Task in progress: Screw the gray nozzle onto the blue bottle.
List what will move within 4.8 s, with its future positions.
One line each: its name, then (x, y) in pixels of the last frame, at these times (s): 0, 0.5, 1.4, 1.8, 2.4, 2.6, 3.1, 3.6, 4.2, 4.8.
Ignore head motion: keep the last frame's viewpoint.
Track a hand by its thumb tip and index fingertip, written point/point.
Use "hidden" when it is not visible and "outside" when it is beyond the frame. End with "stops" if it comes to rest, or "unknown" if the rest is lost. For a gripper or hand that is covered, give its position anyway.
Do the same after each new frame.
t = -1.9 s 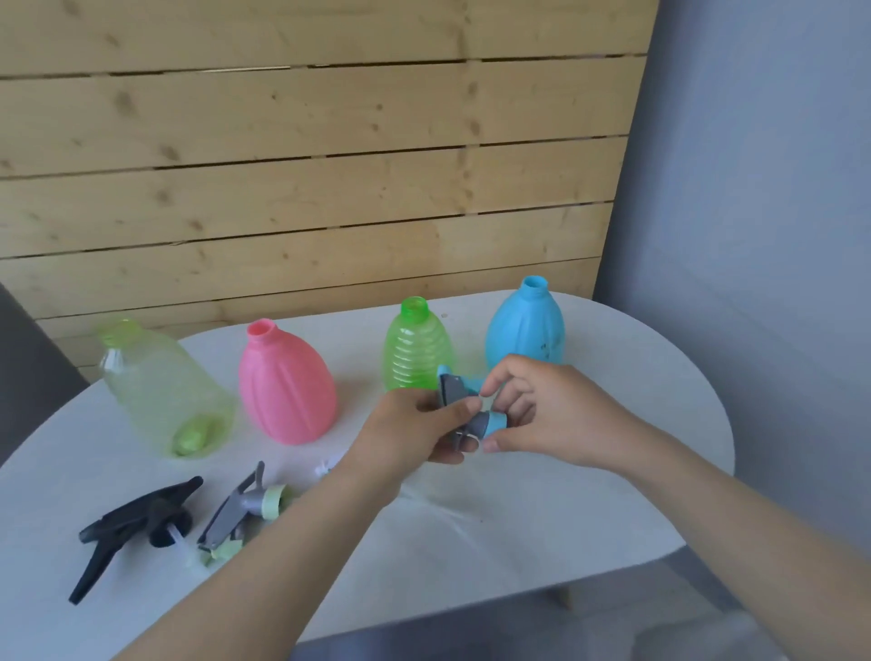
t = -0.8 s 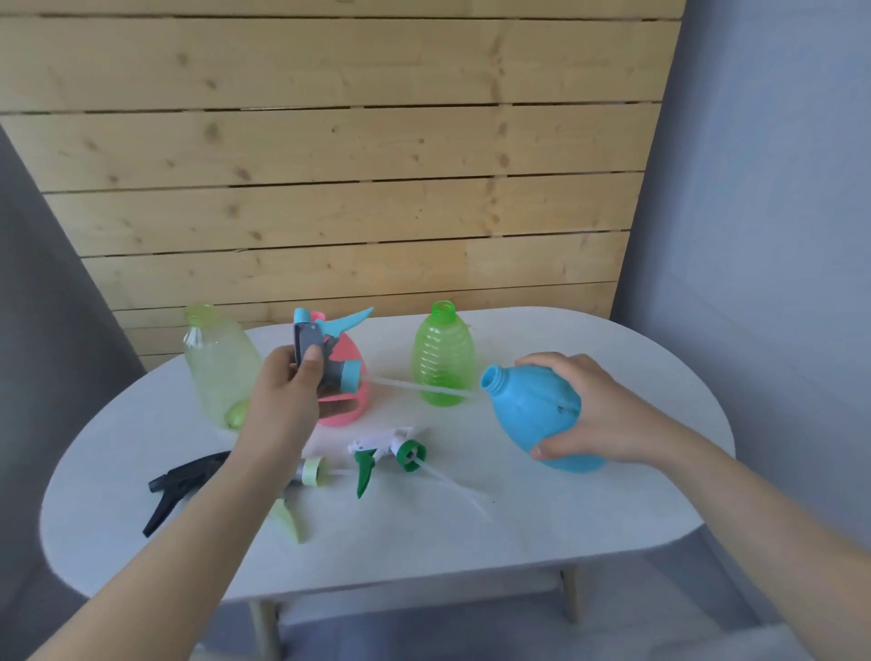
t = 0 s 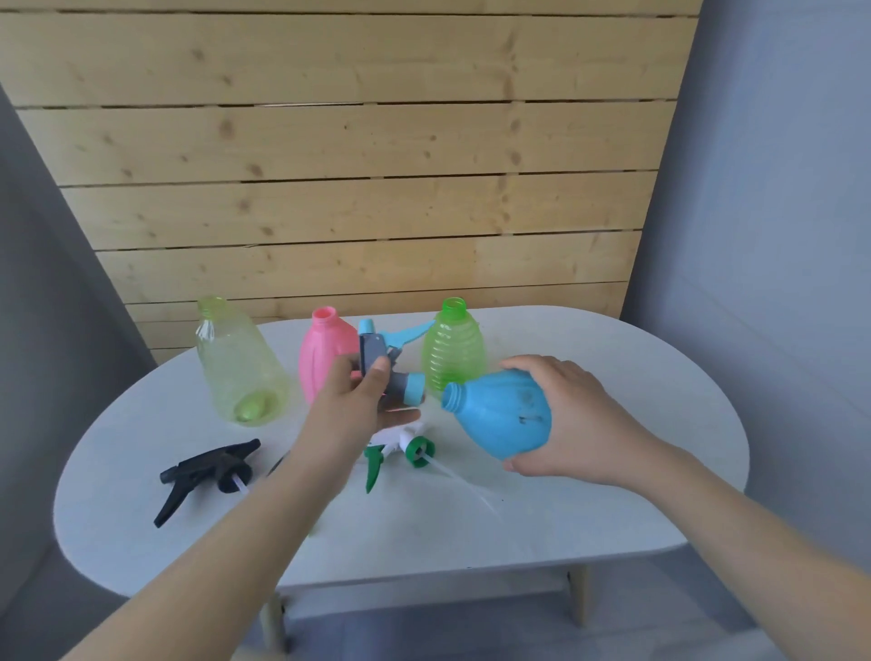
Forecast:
gray spray nozzle with blue trigger: (378, 363) (406, 373) (352, 362) (353, 368) (358, 364) (355, 369) (352, 369) (355, 370) (375, 349) (487, 307)
blue bottle: (509, 413) (520, 444) (471, 387) (467, 392) (476, 398) (468, 399) (465, 401) (470, 400) (486, 402) (557, 398)
left hand: (384, 354)/(392, 359) (451, 408)/(434, 360) (397, 382)/(387, 352) (397, 385)/(385, 362) (402, 385)/(390, 357) (401, 388)/(393, 363) (398, 386)/(394, 367) (399, 384)/(401, 366) (407, 367)/(406, 344) (515, 343)/(503, 314)
right hand: (503, 463)/(496, 364) (499, 455)/(475, 381) (514, 395)/(487, 366) (506, 383)/(489, 368) (526, 350)/(496, 370) (508, 386)/(483, 372) (497, 439)/(504, 353) (493, 440)/(507, 352) (528, 366)/(490, 385) (557, 388)/(556, 342)

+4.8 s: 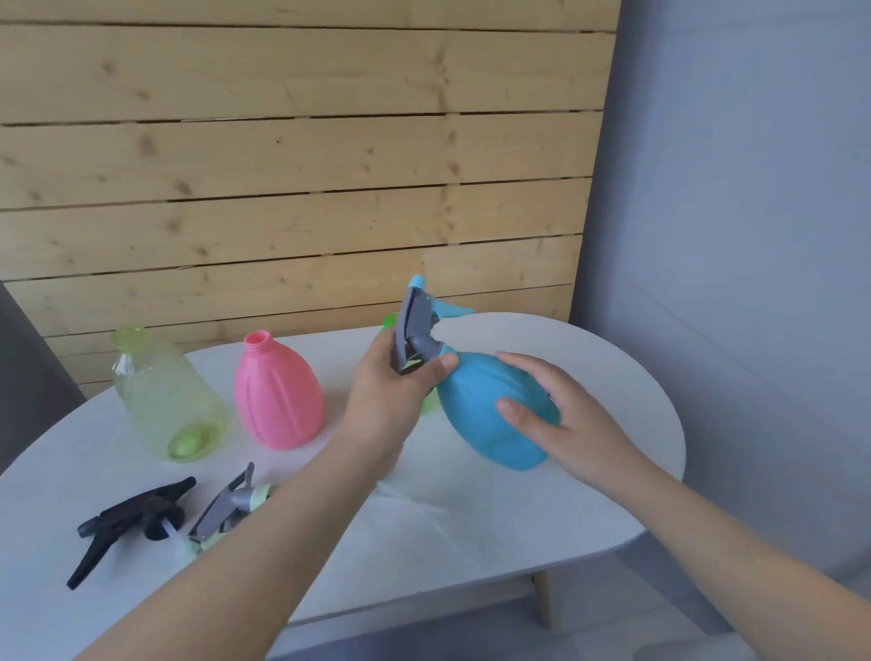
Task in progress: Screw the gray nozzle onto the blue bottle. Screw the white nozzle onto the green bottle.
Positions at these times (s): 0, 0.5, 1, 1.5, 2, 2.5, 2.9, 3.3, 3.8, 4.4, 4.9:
gray spray nozzle with blue trigger: (418, 324) (530, 282) stops
blue bottle: (497, 409) (512, 365) (509, 357) stops
white spray nozzle with green trigger: (330, 464) (330, 464) (330, 464) (330, 464) (348, 467) (316, 437) (282, 439) (263, 463) (260, 458) (264, 442) (257, 442)
green ribbed bottle: (419, 382) (419, 382) (419, 382) (419, 382) (419, 382) (419, 382) (382, 373) (454, 408) (503, 438) (492, 426) (482, 426)
left hand: (452, 357)/(439, 329) (504, 326)/(506, 310) (497, 331)/(491, 304) (463, 350)/(468, 351) (376, 460)/(370, 431) (360, 444)/(338, 392) (338, 443)/(310, 390) (328, 461)/(305, 441) (326, 448)/(307, 438) (323, 426)/(308, 418) (321, 428)/(307, 421)
right hand: (494, 400)/(493, 354) (491, 369)/(522, 325) (494, 361)/(534, 308) (502, 377)/(517, 365) (414, 458)/(422, 439) (397, 391)/(440, 356) (365, 394)/(402, 340) (447, 442)/(446, 357) (517, 474)/(489, 389) (503, 462)/(479, 377) (489, 469)/(470, 381)

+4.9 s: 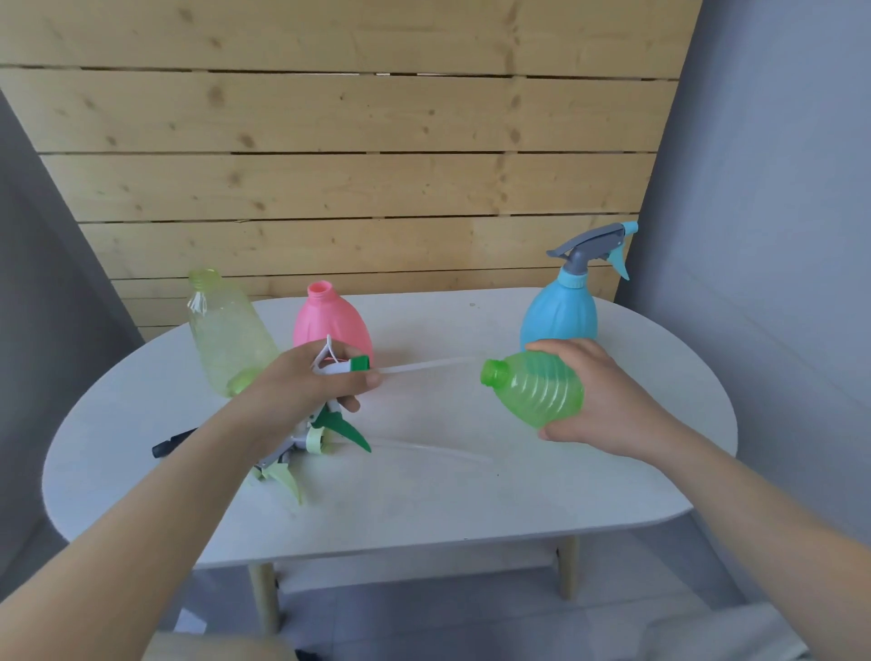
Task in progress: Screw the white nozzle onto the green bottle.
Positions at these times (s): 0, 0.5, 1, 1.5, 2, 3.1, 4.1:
white spray nozzle with green trigger: (329, 379) (323, 376) (377, 391) (403, 389) (374, 386) (384, 387) (376, 391)
green ribbed bottle: (539, 388) (540, 383) (506, 397) (497, 396) (491, 360) (498, 390) (491, 385)
left hand: (382, 376)/(366, 370) (374, 373)/(358, 369) (431, 396)/(410, 380) (451, 396)/(444, 375) (425, 375)/(415, 361) (430, 402)/(426, 375) (429, 396)/(419, 373)
right hand: (538, 433)/(524, 346) (531, 426)/(530, 340) (508, 437)/(489, 347) (499, 438)/(479, 338) (523, 362)/(514, 311) (533, 331)/(516, 412) (518, 343)/(491, 356)

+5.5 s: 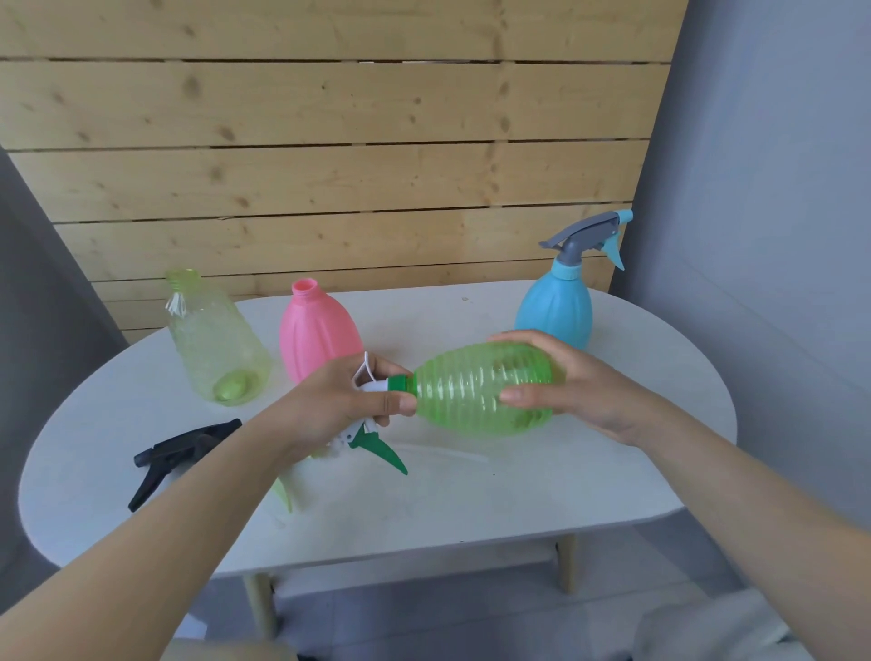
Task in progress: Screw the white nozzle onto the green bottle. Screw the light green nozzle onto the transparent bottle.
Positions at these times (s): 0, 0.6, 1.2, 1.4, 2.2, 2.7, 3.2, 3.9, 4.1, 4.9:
white spray nozzle with green trigger: (366, 398) (368, 386) (387, 336) (397, 279) (436, 269) (448, 254) stops
green ribbed bottle: (485, 388) (488, 377) (478, 386) (480, 360) (437, 348) (441, 338) (441, 334) (430, 332) stops
light green and gray spray nozzle: (284, 488) (284, 488) (284, 488) (284, 488) (284, 488) (284, 488) (284, 488) (258, 452) (251, 448) (139, 430)
left hand: (419, 404)/(408, 383) (421, 387)/(408, 379) (432, 356)/(422, 326) (408, 288)/(409, 288) (442, 354)/(422, 292) (453, 329)/(416, 292) (462, 332)/(412, 297) (316, 423)/(310, 412) (307, 439)/(287, 408) (252, 415)/(250, 414)
right hand: (498, 390)/(486, 338) (506, 353)/(492, 348) (465, 429)/(466, 340) (463, 386)/(475, 319) (463, 357)/(460, 325) (478, 351)/(468, 323) (469, 346)/(470, 317) (400, 433)/(393, 422) (364, 441)/(363, 429) (318, 375)/(335, 375)

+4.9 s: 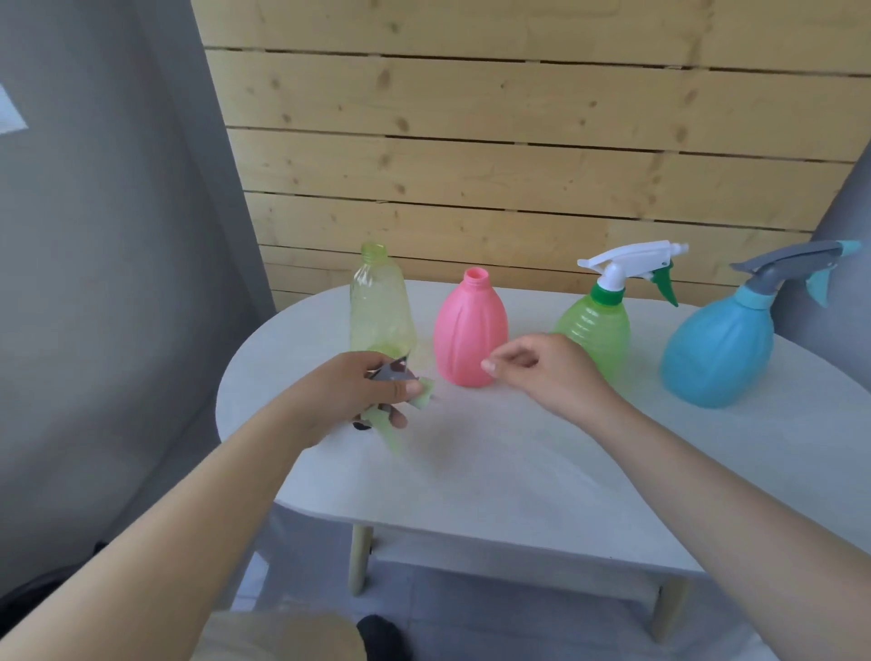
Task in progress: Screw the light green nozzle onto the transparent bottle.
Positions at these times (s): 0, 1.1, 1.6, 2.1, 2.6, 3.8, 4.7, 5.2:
light green and gray spray nozzle: (389, 382) (399, 370) (429, 376) (351, 391) (324, 400) (322, 396) (351, 371) (415, 385)
transparent yellowish bottle: (381, 308) (381, 308) (381, 308) (381, 308) (381, 308) (484, 331) (642, 414) (616, 411)
pink bottle: (471, 330) (653, 417) (708, 450) (554, 346) (483, 334) (480, 327) stops
left hand: (422, 387)/(414, 385) (433, 367)/(418, 358) (455, 369)/(438, 364) (388, 383)/(375, 386) (371, 390)/(362, 398) (373, 379)/(368, 387) (372, 354)/(378, 353) (437, 372)/(434, 366)
right hand: (480, 361)/(490, 364) (642, 435)/(620, 347) (702, 488)/(681, 389) (534, 377)/(570, 294) (460, 352)/(508, 297) (453, 356)/(477, 285) (638, 455)/(632, 360) (618, 453)/(604, 357)

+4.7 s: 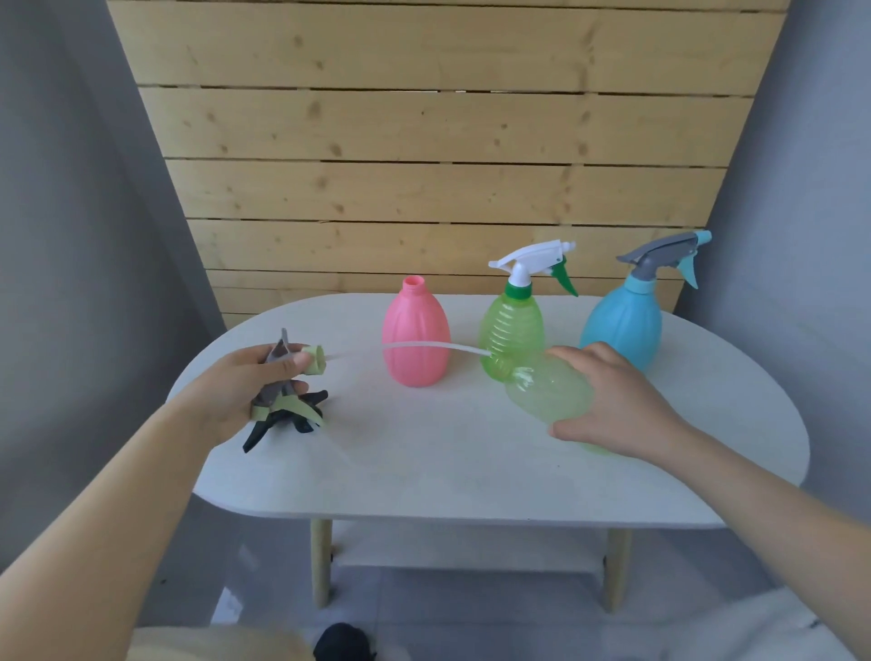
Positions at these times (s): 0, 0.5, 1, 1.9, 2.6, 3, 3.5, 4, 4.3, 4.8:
light green and gray spray nozzle: (279, 371) (330, 374) (403, 377) (372, 374) (384, 378) (382, 379) (376, 383) (379, 377) stops
transparent yellowish bottle: (551, 391) (528, 390) (504, 394) (495, 371) (508, 374) (505, 386) (500, 399) (500, 380) (499, 392) (504, 383)
left hand: (307, 358)/(315, 358) (365, 368)/(365, 364) (451, 384)/(440, 366) (420, 376)/(411, 370) (426, 391)/(416, 376) (425, 394)/(414, 378) (420, 395)/(412, 383) (425, 385)/(413, 377) (424, 395)/(413, 383) (426, 388)/(408, 385)
right hand: (550, 427)/(542, 345) (532, 426)/(516, 344) (507, 435)/(496, 350) (537, 371)/(521, 340) (551, 335)/(528, 372) (550, 348)/(518, 372) (554, 345)/(510, 385) (535, 372)/(526, 332) (530, 365)/(512, 364) (531, 372)/(523, 343)

